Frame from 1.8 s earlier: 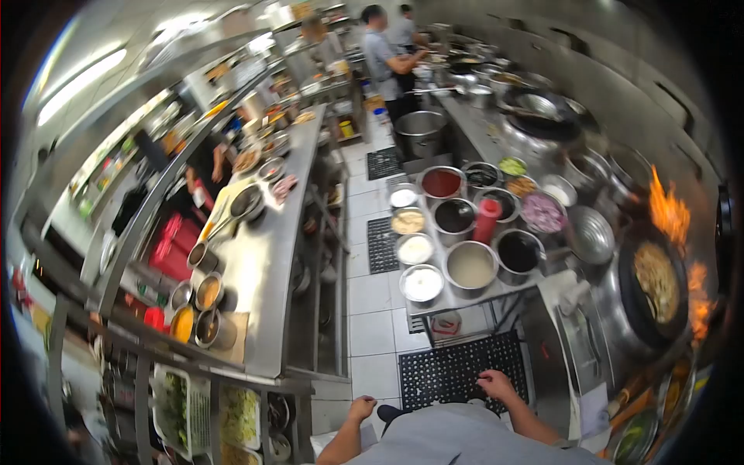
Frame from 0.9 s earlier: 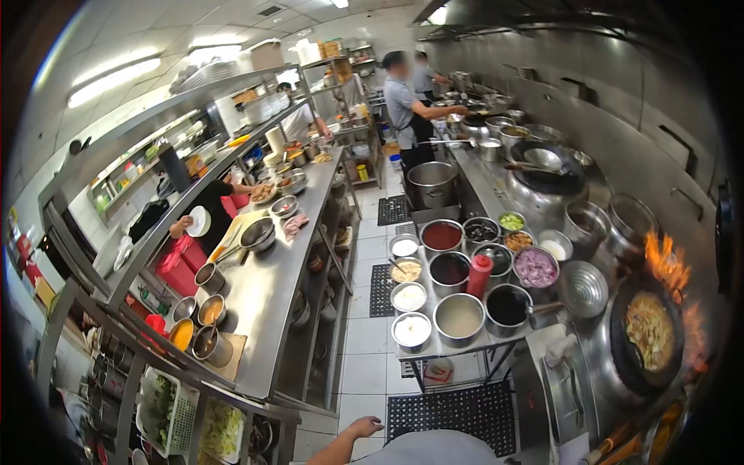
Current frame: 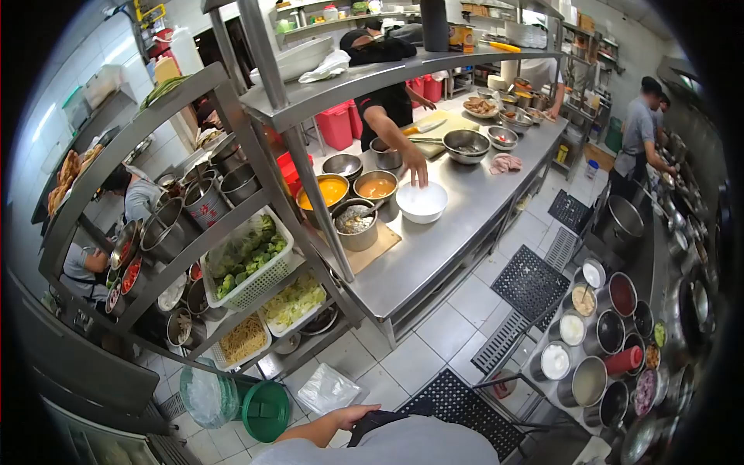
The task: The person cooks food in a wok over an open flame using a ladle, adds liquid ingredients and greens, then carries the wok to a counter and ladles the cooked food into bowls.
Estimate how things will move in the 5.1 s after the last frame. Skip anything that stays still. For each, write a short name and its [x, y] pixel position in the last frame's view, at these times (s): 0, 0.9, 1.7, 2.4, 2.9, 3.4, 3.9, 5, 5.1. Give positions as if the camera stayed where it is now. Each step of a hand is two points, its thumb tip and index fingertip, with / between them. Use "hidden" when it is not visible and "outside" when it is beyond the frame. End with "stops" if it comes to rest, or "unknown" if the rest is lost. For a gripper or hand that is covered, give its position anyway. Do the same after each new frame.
white bowl: [422, 201] [422, 201] [418, 200] [416, 225] [411, 227] hidden hidden hidden hidden
left hand: [379, 406]/[381, 419] [463, 422]/[460, 412] [439, 229]/[435, 214] [417, 203]/[410, 197] [408, 192]/[405, 192] unknown
right hand: [503, 433]/[502, 432] outside outside [496, 461]/[494, 460] outside unknown

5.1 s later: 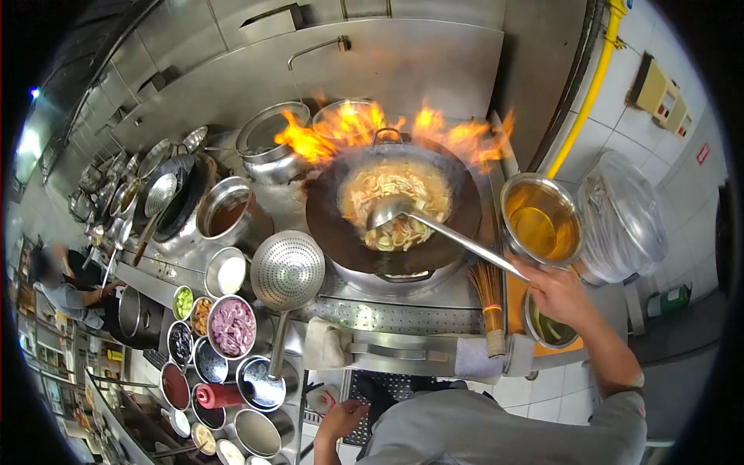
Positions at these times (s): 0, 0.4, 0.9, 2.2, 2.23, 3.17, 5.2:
long steel ladle with wooden grip: [448, 232] [475, 211] [478, 224] [511, 250] [509, 253] [484, 200] hidden
left hand: [367, 406]/[362, 405] [412, 311]/[401, 293] [423, 281]/[413, 285] [224, 418]/[187, 407] [224, 418]/[188, 407] [207, 443]/[171, 427] unknown
right hand: [538, 289]/[519, 262] [505, 275]/[497, 242] [524, 290]/[513, 257] [534, 305]/[522, 276] [532, 306]/[520, 277] [496, 212]/[479, 209] unknown

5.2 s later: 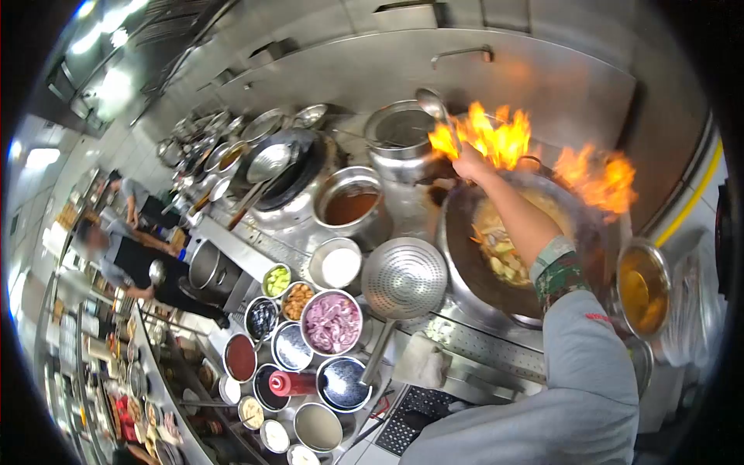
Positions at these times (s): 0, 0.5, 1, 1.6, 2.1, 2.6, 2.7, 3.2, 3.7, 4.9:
long steel ladle with wooden grip: hidden [428, 143] [423, 143] [499, 128] [616, 176] [642, 224] [623, 233] [566, 264] [595, 271] [579, 300]

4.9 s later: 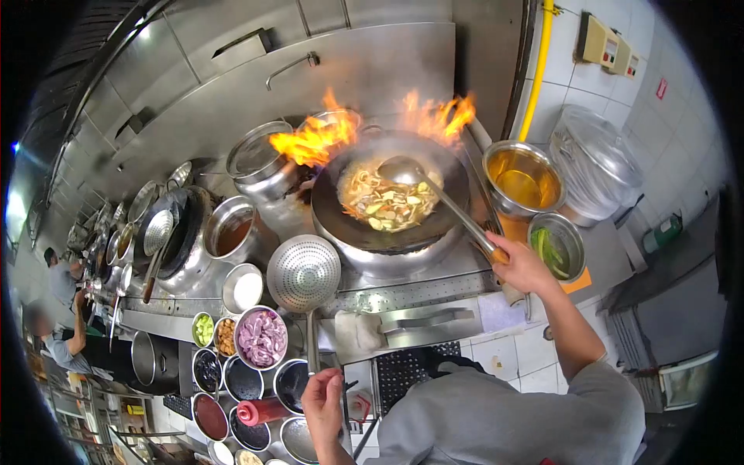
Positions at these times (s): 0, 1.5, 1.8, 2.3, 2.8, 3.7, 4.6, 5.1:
long steel ladle with wooden grip: [448, 202] hidden [303, 191] [287, 243] [258, 231] [280, 139] [271, 233] [277, 271]
folded off-white cloth: [359, 332] [359, 332] [359, 332] [359, 332] [359, 332] [360, 344] [336, 455] [340, 456]

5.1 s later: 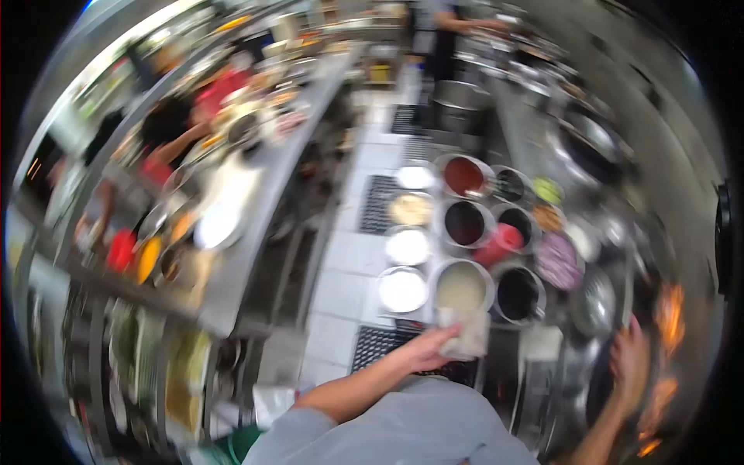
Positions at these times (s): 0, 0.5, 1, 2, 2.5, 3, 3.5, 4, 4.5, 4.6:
long steel ladle with wooden grip: [628, 296] [615, 305] [625, 350] outside outside stops
folded off-white cloth: [465, 334] [541, 339] [645, 366] [616, 360] [576, 397] [516, 387] [362, 371] [348, 374] [485, 408] [513, 401]
left hand: [459, 322]/[475, 325] [547, 326]/[551, 332] [654, 375]/[644, 369] [623, 360]/[622, 352] [582, 409]/[589, 384] [508, 392]/[515, 369] [348, 365]/[350, 343] [336, 359]/[378, 355] [500, 425]/[517, 401] [526, 415]/[531, 396]
right hand: [618, 337]/[628, 315] [586, 387]/[603, 373] [585, 437]/[599, 429] outside unknown

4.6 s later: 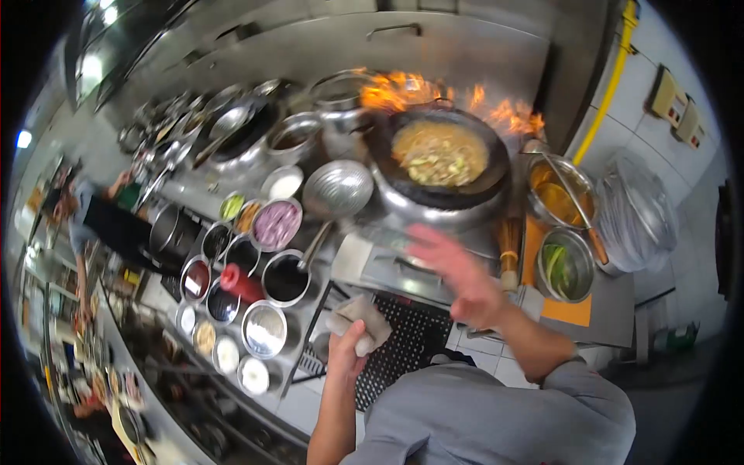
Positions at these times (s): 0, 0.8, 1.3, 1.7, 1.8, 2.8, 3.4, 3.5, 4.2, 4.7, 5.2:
long steel ladle with wooden grip: [566, 192] [542, 173] [478, 166] [487, 169] [490, 164] [373, 150] [319, 202] [317, 203] [330, 184] [333, 211] [326, 208]
folded off-white cloth: [359, 323] [357, 257] [366, 251] [359, 258] stops
left hand: [360, 324]/[360, 304] [379, 255]/[354, 243] [384, 243]/[361, 223] [433, 205]/[421, 182] [436, 207]/[425, 184] [337, 315]/[325, 304] [315, 362]/[308, 358] [330, 364]/[326, 364] [363, 387]/[367, 384] [363, 410]/[365, 409] [340, 400]/[342, 399]
right hand: [452, 304]/[427, 236] [573, 223]/[571, 205] [515, 193]/[505, 168] [534, 209]/[523, 184] [539, 207]/[527, 182] [401, 200]/[395, 180] [329, 229]/[329, 213] [331, 228]/[329, 213] [363, 214]/[352, 197] [355, 232]/[344, 212] [353, 235]/[347, 215]

